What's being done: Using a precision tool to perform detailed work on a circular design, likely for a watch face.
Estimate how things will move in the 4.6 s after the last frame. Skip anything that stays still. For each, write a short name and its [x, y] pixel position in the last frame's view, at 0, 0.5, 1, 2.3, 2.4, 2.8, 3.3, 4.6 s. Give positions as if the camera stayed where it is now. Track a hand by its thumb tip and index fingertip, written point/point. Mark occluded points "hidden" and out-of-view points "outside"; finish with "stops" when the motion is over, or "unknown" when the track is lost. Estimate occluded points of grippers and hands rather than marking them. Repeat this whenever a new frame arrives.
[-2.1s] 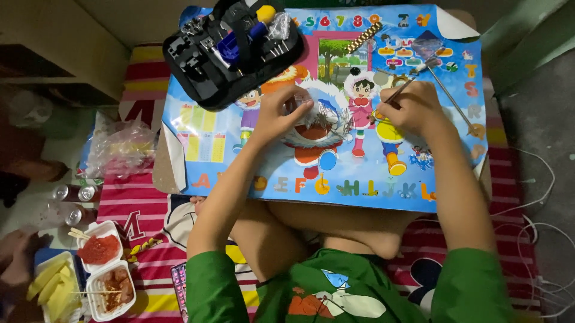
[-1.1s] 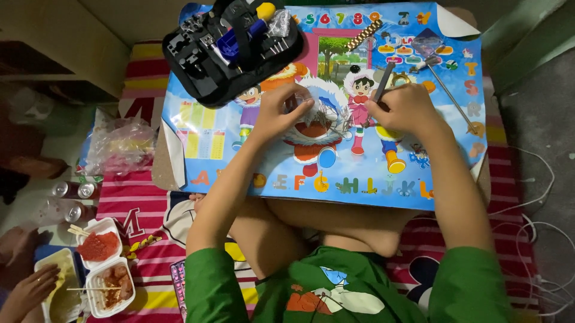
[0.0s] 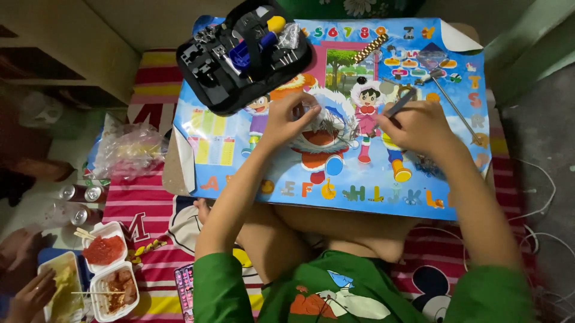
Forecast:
metal tweezers: [395, 108] [381, 108] [384, 116] [361, 125] [359, 127] [375, 122] [379, 124] [385, 121]
right hand: [379, 116]/[397, 131] [357, 111]/[363, 120] [362, 110]/[371, 118] [348, 120]/[358, 129] [345, 121]/[356, 130] [357, 119]/[374, 133] [366, 123]/[382, 137] [375, 119]/[392, 136]

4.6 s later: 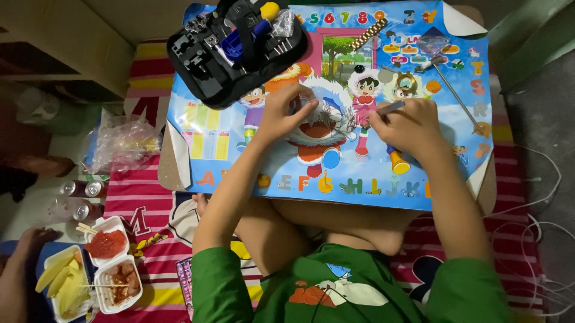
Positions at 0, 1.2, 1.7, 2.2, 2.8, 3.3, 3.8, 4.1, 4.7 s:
metal tweezers: [385, 110] [378, 99] [387, 96] [395, 99] [395, 96] [388, 105] [387, 108] [387, 108] [386, 114]
right hand: [375, 109]/[392, 126] [368, 111]/[382, 127] [373, 106]/[384, 126] [375, 108]/[387, 124] [380, 97]/[389, 121] [375, 104]/[389, 121] [375, 108]/[388, 123] stops

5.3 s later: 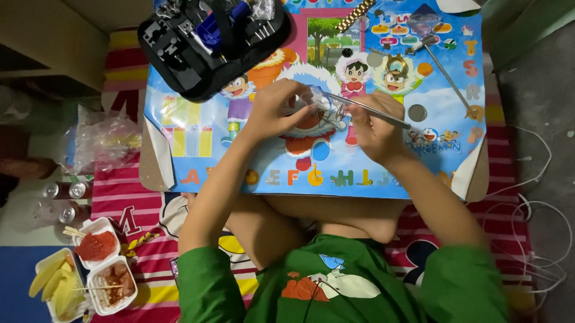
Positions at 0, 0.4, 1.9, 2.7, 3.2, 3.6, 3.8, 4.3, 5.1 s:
metal tweezers: [367, 109] [362, 108] [352, 121] [373, 124] [362, 119] [372, 110] [375, 106] [364, 101] [366, 99]
small clear plastic bag: [310, 100] [305, 101] [305, 99] [303, 98] [303, 101] [304, 100] [298, 101] stops
right hand: [352, 103]/[345, 112] [345, 103]/[345, 112] [340, 113]/[352, 126] [357, 111]/[359, 123] [349, 112]/[345, 120] [357, 99]/[356, 114] [364, 93]/[369, 113] [350, 95]/[360, 111] [356, 96]/[356, 106]

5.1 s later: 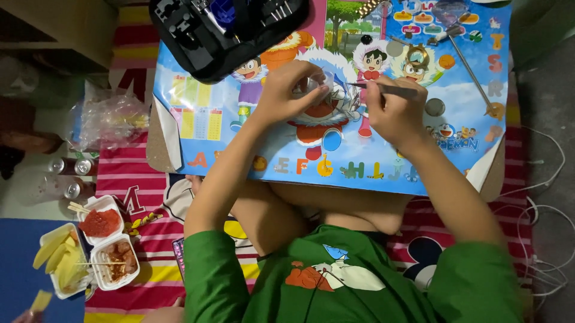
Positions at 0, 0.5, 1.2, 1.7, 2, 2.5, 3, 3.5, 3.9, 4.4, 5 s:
metal tweezers: [383, 88] [380, 94] [357, 111] [351, 109] [344, 118] [335, 130] [364, 126] [382, 116] [374, 105] [373, 103] [356, 107]
small clear plastic bag: [313, 85] [317, 89] [302, 67] [305, 67] [306, 72] [307, 73] [308, 74] [321, 85] [322, 88] [317, 85] [317, 84]
left hand: [325, 89]/[321, 80] [327, 93]/[323, 83] [311, 72]/[306, 63] [314, 76]/[308, 66] [316, 77]/[311, 70] [317, 79]/[313, 70] [318, 79]/[313, 71] [328, 90]/[323, 81] [330, 93]/[326, 82] [325, 88]/[321, 79] [326, 87]/[321, 78]
right hand: [373, 84]/[372, 95] [366, 89]/[359, 99] [339, 108]/[343, 117] [339, 102]/[345, 114] [334, 105]/[340, 121] [330, 114]/[338, 124] [347, 106]/[352, 119] [371, 99]/[364, 113] [359, 94]/[357, 105] [360, 90]/[365, 108] [344, 99]/[356, 115]

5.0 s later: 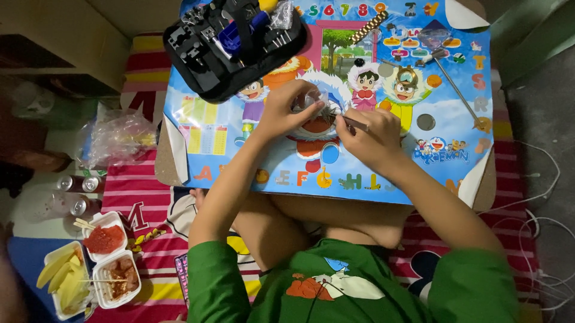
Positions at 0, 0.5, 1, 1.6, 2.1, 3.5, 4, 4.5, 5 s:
metal tweezers: [350, 121] [349, 125] [361, 108] [381, 102] [371, 113] outside outside [367, 32] [363, 65]
right hand: [339, 114]/[351, 128] [337, 115]/[347, 130] [350, 107]/[350, 130] [370, 97]/[361, 127] [359, 108]/[352, 124] outside unknown

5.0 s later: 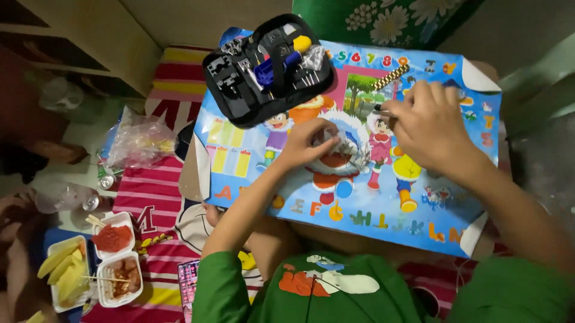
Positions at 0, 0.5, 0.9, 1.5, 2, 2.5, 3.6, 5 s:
metal tweezers: [385, 113] [394, 152] [399, 153] [393, 156] [407, 160] [408, 159] [396, 168] [426, 192]
small clear plastic bag: [327, 137] [328, 137] [327, 136] [330, 142] [337, 140] [336, 143] [329, 147] [342, 152]
left hand: [337, 140]/[335, 134] [338, 141]/[334, 136] [337, 140]/[333, 134] [340, 146]/[337, 138] [344, 147]/[342, 137] [344, 151]/[341, 143] [340, 154]/[334, 146] [348, 160]/[345, 150]
right hand: [392, 114]/[389, 110] [372, 151]/[371, 143] [382, 152]/[384, 152] [374, 148]/[378, 136] [392, 152]/[390, 144] [391, 151]/[391, 146] [386, 159]/[384, 155] [401, 169]/[406, 167]

